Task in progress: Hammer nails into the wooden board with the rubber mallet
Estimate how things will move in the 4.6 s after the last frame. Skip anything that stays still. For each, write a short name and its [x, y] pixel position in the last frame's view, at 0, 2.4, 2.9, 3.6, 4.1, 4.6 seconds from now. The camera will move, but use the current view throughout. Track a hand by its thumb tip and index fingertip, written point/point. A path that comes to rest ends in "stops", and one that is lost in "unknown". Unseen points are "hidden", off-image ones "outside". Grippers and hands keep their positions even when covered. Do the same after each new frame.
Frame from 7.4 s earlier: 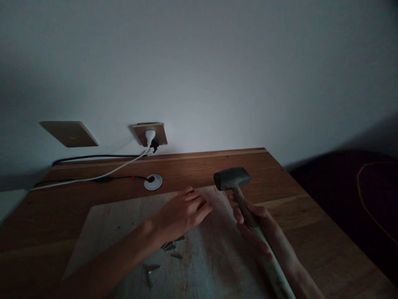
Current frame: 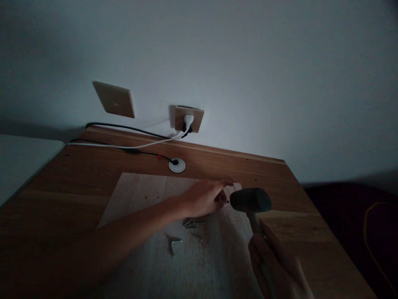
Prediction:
rubber mallet: [256, 225] [254, 233] [254, 232] [236, 224] stops
metal nail: [226, 199] [214, 198] [220, 197] [213, 198] [212, 197] hidden
left hand: [221, 202]/[234, 188] [212, 200]/[210, 204] [208, 199]/[220, 189] [209, 199]/[222, 186] [207, 200]/[221, 190] [210, 199]/[223, 186]
right hand: [254, 246]/[253, 235] [254, 243]/[253, 228] [249, 251]/[250, 229] [238, 233]/[233, 217] [232, 241]/[232, 222] [237, 236]/[234, 221]

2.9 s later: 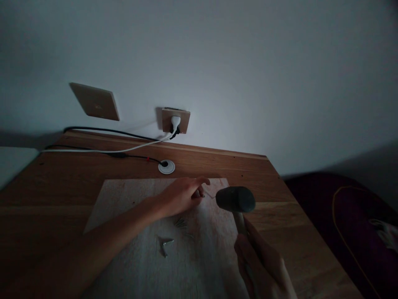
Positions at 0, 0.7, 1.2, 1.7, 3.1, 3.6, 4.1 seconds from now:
rubber mallet: [241, 224] [225, 219] [225, 220] [227, 219] hidden [230, 219] [224, 219]
right hand: [237, 243]/[237, 222] [226, 227]/[222, 213] [221, 235]/[221, 217] [225, 230]/[223, 216] unknown

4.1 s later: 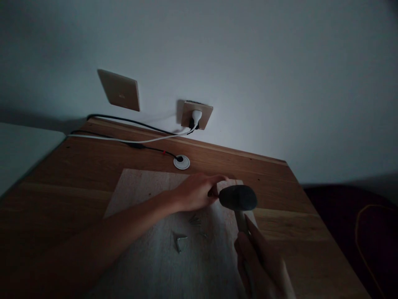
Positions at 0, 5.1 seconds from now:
metal nail: [196, 222] [210, 192]
left hand: [213, 196]/[231, 185] [204, 198]/[213, 187]
right hand: [240, 244]/[239, 228] [236, 237]/[227, 218]

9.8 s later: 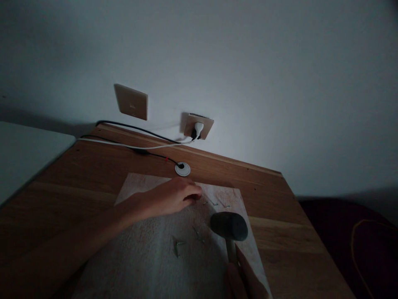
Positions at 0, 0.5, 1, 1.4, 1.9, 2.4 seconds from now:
rubber mallet: hidden hidden [222, 228] [215, 223] [238, 223] [214, 223]
left hand: [192, 199]/[193, 207] [192, 202]/[197, 204] [192, 203]/[202, 193] stops

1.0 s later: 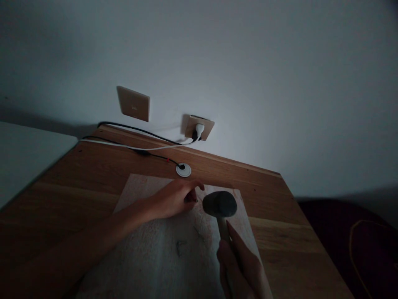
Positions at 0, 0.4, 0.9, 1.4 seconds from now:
rubber mallet: [223, 228] [216, 223] [239, 223] [215, 224]
right hand: [223, 241]/[220, 224] [216, 234]/[217, 221] [233, 232]/[229, 219] [215, 236]/[217, 220]

